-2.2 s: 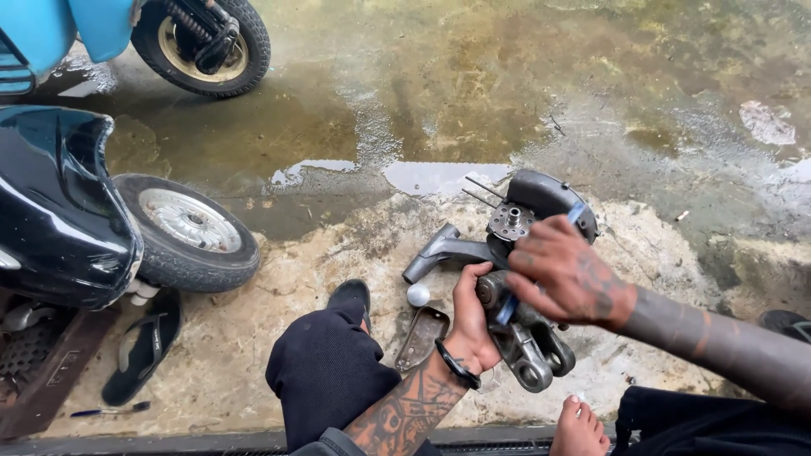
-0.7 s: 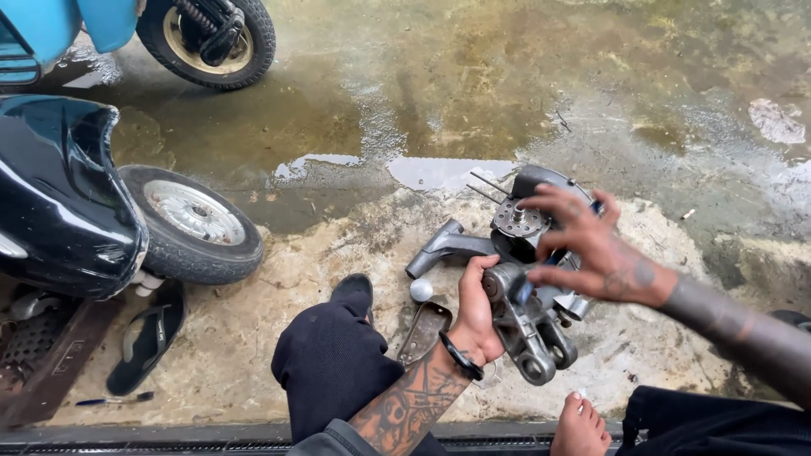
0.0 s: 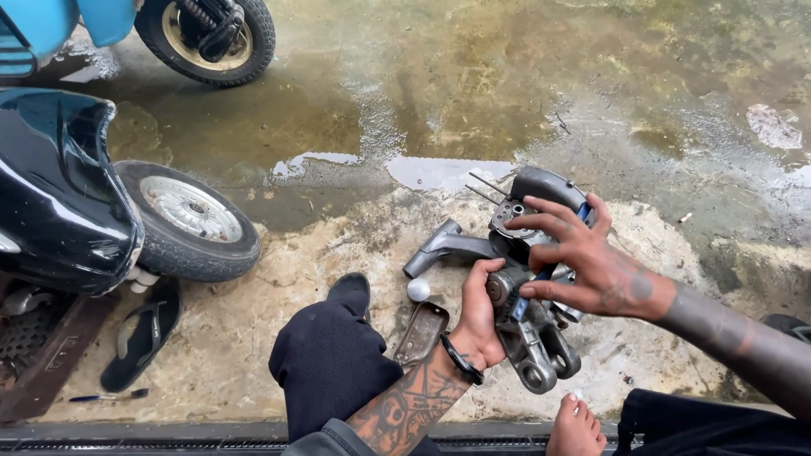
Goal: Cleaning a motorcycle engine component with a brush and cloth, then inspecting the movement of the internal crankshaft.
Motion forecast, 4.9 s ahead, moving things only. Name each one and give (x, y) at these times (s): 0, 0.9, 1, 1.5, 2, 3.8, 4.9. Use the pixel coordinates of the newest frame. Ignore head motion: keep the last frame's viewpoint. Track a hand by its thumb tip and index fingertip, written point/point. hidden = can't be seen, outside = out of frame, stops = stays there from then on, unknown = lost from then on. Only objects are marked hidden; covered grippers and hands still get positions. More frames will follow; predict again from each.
grey metal forked arm with shaft: (517, 319) (520, 313) (521, 310) (511, 307) (519, 300) (525, 317) (507, 302)
blue-handled brush: (542, 274) (540, 280) (549, 251) (546, 283) (607, 214) (750, 278) (567, 295)
left hand: (500, 258)/(537, 273) (505, 255)/(542, 271) (502, 253)/(543, 270) (489, 248)/(532, 267) (492, 254)/(544, 273) (496, 268)/(553, 295) (482, 253)/(529, 270)
right hand: (517, 296)/(542, 284) (511, 300)/(544, 281) (524, 266)/(554, 252) (516, 302)/(546, 282) (576, 226)/(605, 227) (712, 274)/(784, 273) (555, 291)/(585, 283)

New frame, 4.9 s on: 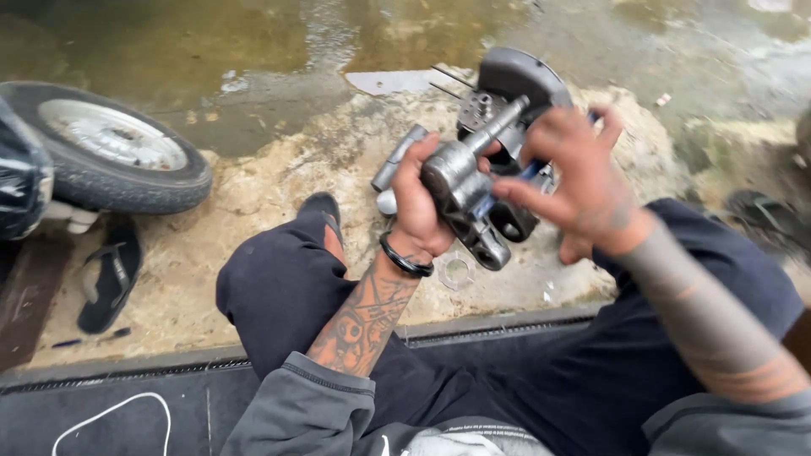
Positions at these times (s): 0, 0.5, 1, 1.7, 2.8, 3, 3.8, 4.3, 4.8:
grey metal forked arm with shaft: (463, 190) (454, 174) (431, 185) (419, 146) (399, 145) (388, 130) (388, 129) (368, 138) (359, 136)
blue-handled brush: (526, 175) (526, 146) (535, 149) (550, 117) (462, 109) (438, 135) (444, 97) (450, 95) (453, 89)
left hand: (433, 137)/(485, 151) (431, 127)/(473, 131) (397, 141)/(450, 143) (373, 105)/(436, 108) (348, 116)/(416, 98) (343, 107)/(408, 79) (355, 118)/(398, 112) (324, 134)/(366, 91) (316, 144)/(347, 95)
right hand: (512, 171)/(545, 160) (495, 161)/(524, 146) (508, 158)/(539, 150) (534, 107)/(557, 110) (432, 116)/(465, 113) (415, 131)/(447, 120) (412, 114)/(452, 101) (417, 108)/(451, 103) (423, 102)/(451, 109)

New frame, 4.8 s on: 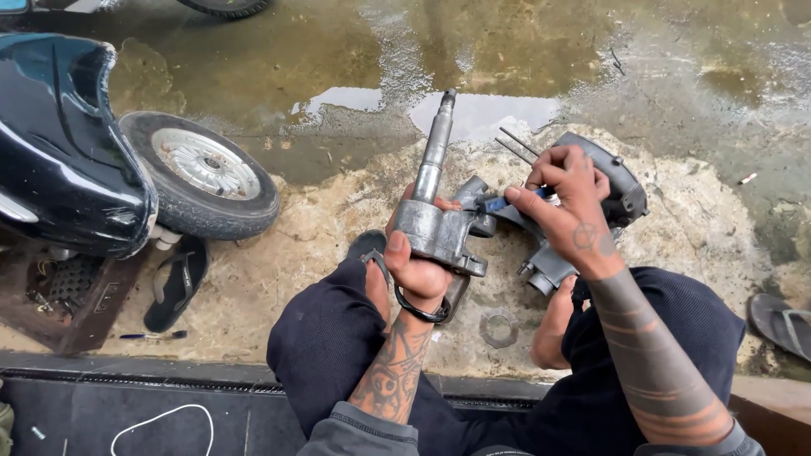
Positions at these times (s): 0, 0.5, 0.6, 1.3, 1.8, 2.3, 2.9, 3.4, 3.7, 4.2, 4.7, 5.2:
grey metal forked arm with shaft: (435, 231) (444, 236) (444, 237) (425, 230) (431, 226) (436, 221) (442, 222) (443, 220) (453, 224) (456, 226) stops
blue-handled brush: (532, 195) (529, 201) (526, 204) (537, 199) (543, 201) (537, 209) (539, 214) (543, 198) (517, 213) (518, 202) (528, 191) (521, 205)
left hand: (395, 238)/(428, 188) (431, 261)/(447, 184) (430, 262)/(445, 184) (370, 226)/(428, 196) (376, 218)/(436, 207) (390, 193)/(457, 189) (397, 190)/(452, 194) (404, 185)/(448, 176) (429, 188)/(468, 187) (434, 188)/(480, 180) (449, 193)/(477, 184) (439, 194)/(479, 187)
right hand: (501, 205)/(527, 210) (498, 204)/(526, 212) (501, 203)/(527, 210) (509, 202)/(538, 206) (510, 208)/(543, 206) (511, 219)/(540, 213) (512, 226)/(540, 218) (506, 216)/(539, 206) (490, 221)/(519, 216) (484, 216)/(515, 208) (493, 201)/(522, 199) (495, 209)/(522, 207)

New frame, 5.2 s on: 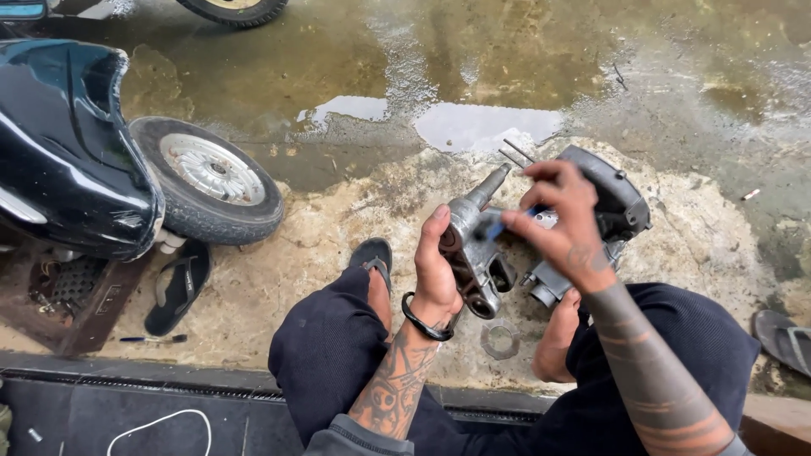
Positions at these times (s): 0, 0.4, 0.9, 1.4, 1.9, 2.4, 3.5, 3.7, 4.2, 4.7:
grey metal forked arm with shaft: (468, 238) (468, 238) (476, 246) (473, 244) (472, 245) (467, 245) (474, 256) (477, 255) stops
blue-handled brush: (527, 215) (522, 214) (539, 197) (529, 181) (528, 188) (529, 213) (521, 203) (527, 191) (521, 194) (517, 196)
left hand: (446, 203)/(485, 197) (441, 209)/(477, 204) (461, 222)/(493, 200) (465, 227)/(496, 200) (459, 230)/(489, 208) (441, 213)/(479, 210) (467, 231)/(501, 218) (470, 231)/(501, 208) (467, 221)/(492, 206) (473, 232)/(495, 214)
right hand: (501, 219)/(528, 217) (495, 221)/(519, 222) (526, 197)/(541, 209) (536, 173)/(544, 193) (531, 177)/(542, 201) (507, 198)/(525, 213) (520, 192)/(541, 206) (524, 187)/(543, 203) (517, 190)/(535, 207) (518, 192)/(532, 209)

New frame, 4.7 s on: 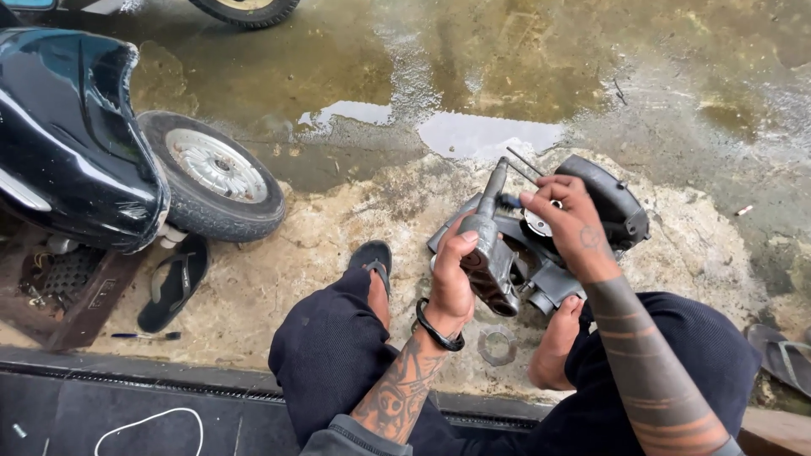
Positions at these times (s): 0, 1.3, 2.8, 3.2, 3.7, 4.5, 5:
grey metal forked arm with shaft: (485, 251) (476, 245) (463, 247) (466, 251) (470, 253) (471, 255) (477, 263)
blue-handled brush: (520, 201) (511, 218) (507, 250) (521, 230) (534, 228) (537, 238) (523, 239)
left hand: (479, 233)/(500, 216) (472, 253)/(476, 203) (444, 223)/(470, 216) (442, 221)/(474, 213) (447, 220)/(487, 214) (447, 215)/(481, 217) (454, 213)/(488, 225)
right hand: (520, 198)/(533, 214) (511, 211)/(525, 228) (492, 246)/(513, 246) (498, 237)/(523, 241) (508, 236)/(533, 238) (506, 248)/(535, 241) (499, 243)/(526, 243)

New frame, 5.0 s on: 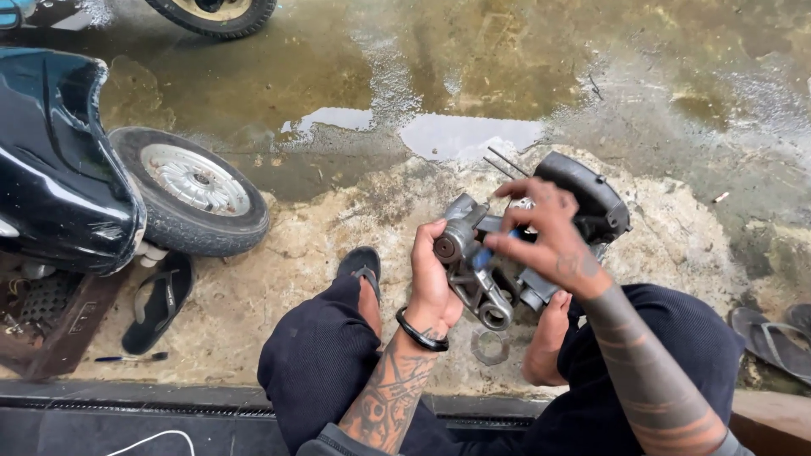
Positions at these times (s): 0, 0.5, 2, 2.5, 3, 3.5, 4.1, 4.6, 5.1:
grey metal forked arm with shaft: (465, 263) (472, 267) (452, 258) (451, 255) (446, 246) (447, 249) (440, 248) (442, 259) (447, 260)
blue-handled brush: (509, 237) (508, 250) (509, 244) (505, 254) (533, 228) (522, 240) (529, 235) (515, 246) (506, 233)
left hand: (439, 214)/(474, 225) (456, 220)/(480, 228) (413, 238)/(436, 228) (415, 238)/(436, 230) (401, 236)/(419, 234) (402, 234)/(417, 238) (391, 233)/(406, 242) (403, 232)/(420, 241) (413, 222)/(442, 229)
right hand: (485, 242)/(513, 240) (486, 247)/(518, 239) (482, 245)/(514, 238) (480, 254)/(510, 248) (499, 238)/(531, 230) (491, 247)/(523, 241) (497, 240)/(530, 237) (489, 246)/(519, 241) (481, 240)/(502, 246)

